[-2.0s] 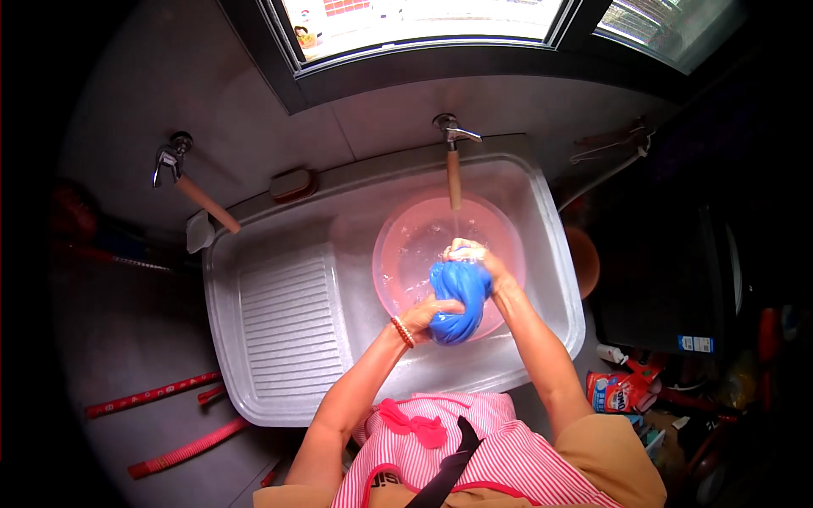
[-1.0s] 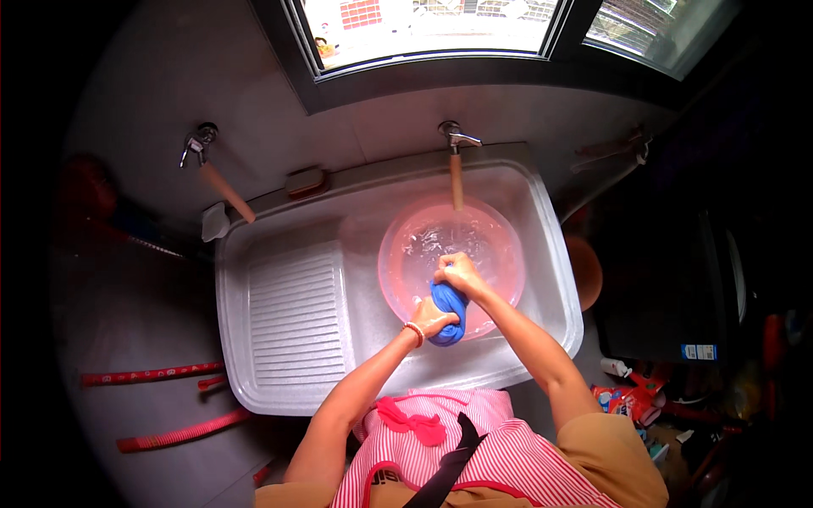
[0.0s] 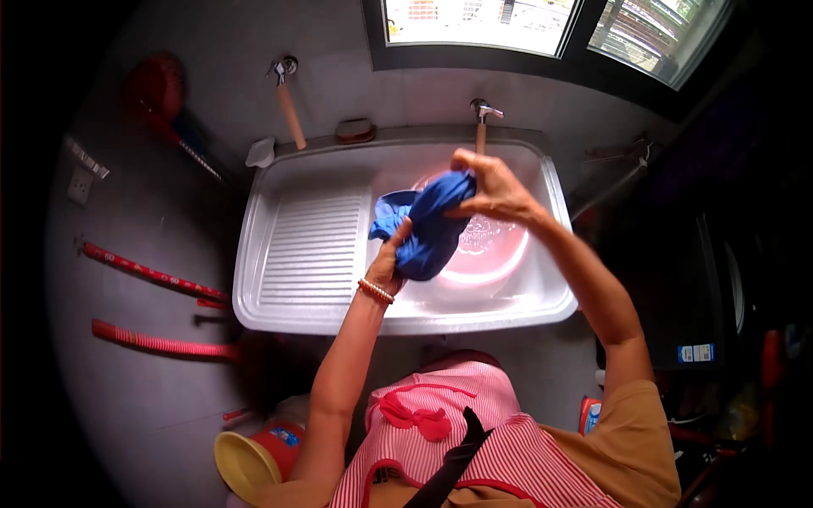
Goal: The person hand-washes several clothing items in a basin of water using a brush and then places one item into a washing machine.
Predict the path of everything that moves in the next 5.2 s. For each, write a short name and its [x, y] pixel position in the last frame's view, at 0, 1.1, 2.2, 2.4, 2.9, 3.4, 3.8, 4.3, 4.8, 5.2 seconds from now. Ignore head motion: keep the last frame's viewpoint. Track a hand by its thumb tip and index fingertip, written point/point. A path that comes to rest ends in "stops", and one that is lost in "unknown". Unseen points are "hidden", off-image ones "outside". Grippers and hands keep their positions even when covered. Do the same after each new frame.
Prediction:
blue garment: [426, 226] [781, 250] [746, 300] [743, 294] [724, 293] [706, 294] hidden hidden hidden hidden
left hand: [406, 219]/[426, 216] [491, 255]/[489, 254] [601, 243]/[599, 244] [611, 247]/[608, 248] [622, 252]/[620, 253] [613, 276]/[611, 276] [561, 356]/[560, 356] [495, 468]/[493, 464] [469, 357]/[442, 349] [340, 483]/[329, 491]
right hand: [451, 210]/[456, 172] [799, 234]/[807, 238] [756, 292]/[761, 297] [750, 288]/[754, 291] [736, 303]/[735, 297] [726, 289]/[725, 285] [729, 220]/[728, 215] [656, 201]/[650, 194] [479, 205]/[465, 192] [368, 238]/[355, 236]

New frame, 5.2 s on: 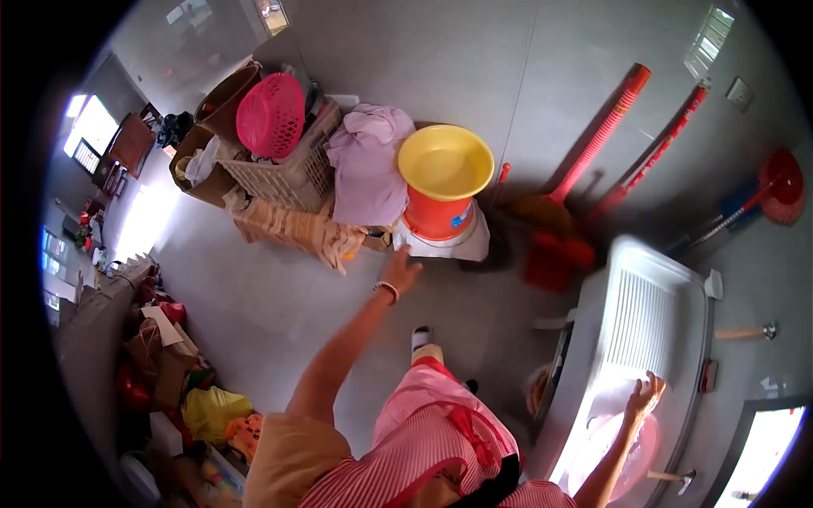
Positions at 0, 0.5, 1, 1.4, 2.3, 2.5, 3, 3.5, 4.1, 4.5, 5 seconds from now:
lilac checked garment: [370, 168] [370, 168] [373, 168] [343, 113] [528, 54] [654, 115] [730, 261] [663, 342] [656, 333] stops
pink underwear: hidden hidden hidden hidden hidden hidden hidden [685, 321] [627, 446] [618, 442] [591, 428]
left hand: [421, 265]/[411, 246] [388, 164]/[372, 129] [357, 142]/[356, 133] [290, 72]/[290, 69] outside [550, 0]/outside [765, 243]/[768, 236] [679, 312]/[688, 307] [609, 435]/[618, 442] [600, 429]/[614, 428] [575, 424]/[584, 427]
right hand: [642, 384]/[648, 374] [593, 345]/[596, 333] [561, 345]/[561, 346] [557, 322]/[556, 322] [490, 192]/[563, 175] [596, 191]/[652, 206] [683, 321]/[692, 320] [588, 457]/[587, 455] [611, 470]/[612, 458] [603, 444]/[615, 443] [580, 446]/[578, 443]

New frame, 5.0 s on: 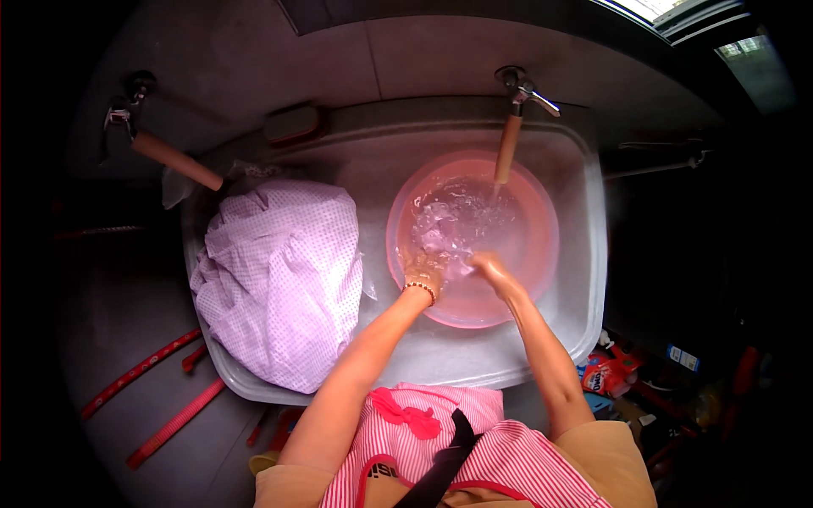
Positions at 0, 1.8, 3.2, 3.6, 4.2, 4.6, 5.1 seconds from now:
pink underwear: [445, 248] [475, 252] [347, 318] [291, 334] [261, 324] [255, 315] [232, 320]
left hand: [442, 280]/[445, 253] [427, 224]/[437, 227] [265, 318]/[273, 317] [287, 316]/[283, 297] [221, 322]/[230, 324] [221, 298]/[223, 294] [241, 309]/[239, 302]
right hand: [473, 266]/[469, 264] [527, 252]/[535, 246] [424, 237]/[411, 236] [258, 319]/[260, 318] [286, 256]/[286, 261] [274, 264]/[276, 262] [248, 372]/[224, 357]

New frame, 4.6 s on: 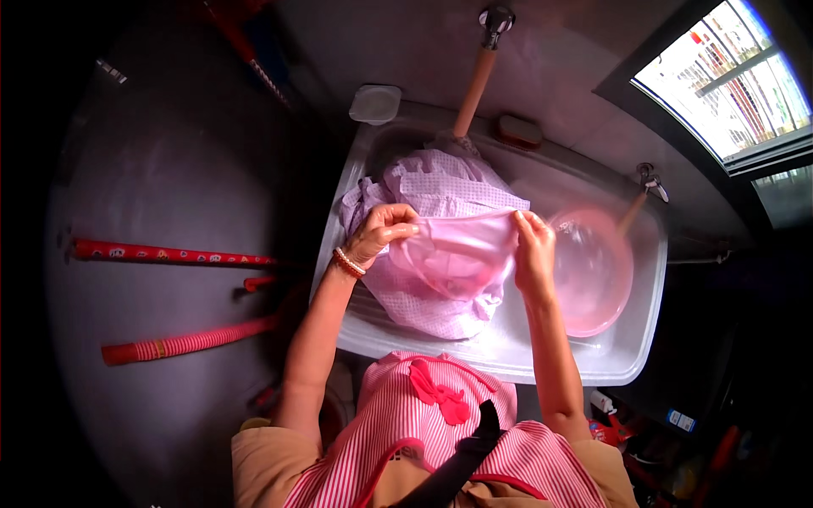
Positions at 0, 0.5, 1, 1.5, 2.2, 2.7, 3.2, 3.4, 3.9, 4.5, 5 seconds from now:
pink underwear: [457, 253] [414, 251] [399, 243] [394, 244] [403, 251] [411, 240] [424, 247] [432, 253] [481, 260] [484, 271] [475, 274]
left hand: [416, 227]/[419, 224] [436, 244]/[436, 238] [428, 229]/[427, 227] [412, 220]/[412, 226] [416, 232]/[417, 232] [409, 230]/[414, 224] [406, 234]/[422, 228] [424, 231]/[420, 223] [458, 228]/[465, 219] [463, 247]/[465, 246] [447, 249]/[455, 252]
right hand: [514, 217]/[510, 217] [393, 311]/[383, 284] [422, 276]/[411, 268] [390, 114]/[389, 110] [377, 112]/[377, 109] [390, 244]/[388, 234] [413, 277]/[417, 251] [450, 272]/[442, 254] [497, 258]/[490, 250] [508, 234]/[499, 228] [489, 256]/[483, 236]

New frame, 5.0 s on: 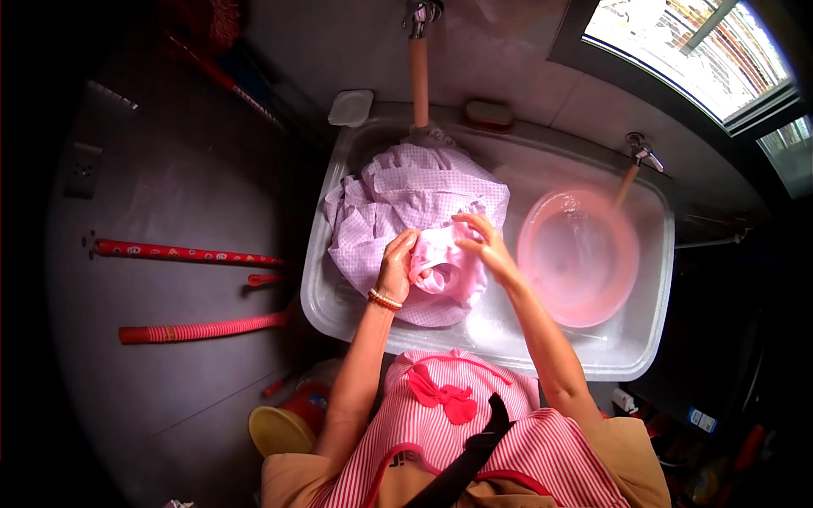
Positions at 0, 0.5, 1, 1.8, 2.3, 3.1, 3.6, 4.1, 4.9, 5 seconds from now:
lilac checked garment: [414, 216] [414, 216] [414, 216] [437, 176] [430, 187] stops
pink underwear: [445, 260] [444, 264] [432, 267] [326, 259] [426, 288] [419, 288] [401, 294] [396, 282] [406, 278] [406, 278]
left hand: [412, 236]/[420, 239] [423, 248]/[423, 259] [392, 254]/[393, 262] [277, 230]/[292, 213] [417, 268]/[422, 262] [415, 264]/[420, 258] [386, 270]/[392, 269] [400, 236]/[405, 220] [367, 245]/[362, 234] [353, 214]/[350, 204]
right hand: [458, 241]/[453, 222] [456, 233]/[453, 241] [452, 235]/[449, 228] [438, 204]/[446, 206] [558, 251]/[553, 252] [439, 259]/[434, 251] [438, 272]/[432, 277] [424, 315]/[415, 309] [495, 142]/[494, 131] [496, 120]/[498, 105]

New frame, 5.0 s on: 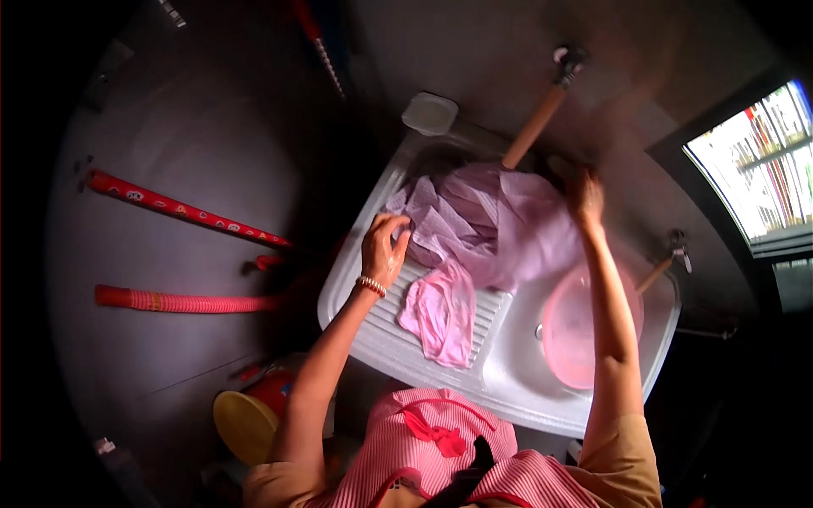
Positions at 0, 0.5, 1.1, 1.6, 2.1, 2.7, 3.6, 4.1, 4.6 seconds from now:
scrub brush: [565, 171] [554, 171] [595, 260] [509, 316] [450, 290] [451, 307] [456, 348] [459, 295] [455, 273]
left hand: [406, 233]/[406, 222] [430, 140]/[437, 130] [434, 150]/[429, 130] [464, 362]/[465, 335] [454, 374]/[453, 366] [461, 376]/[457, 365] [456, 376]/[454, 367] [460, 375]/[459, 364] [442, 377]/[459, 365]
right hand: [566, 181]/[573, 167] [547, 178]/[558, 162] [605, 260]/[614, 252] [509, 313]/[523, 290] [441, 302]/[436, 280] [448, 303]/[444, 285] [450, 331]/[447, 315] [449, 293]/[450, 279] [445, 265]/[453, 250]

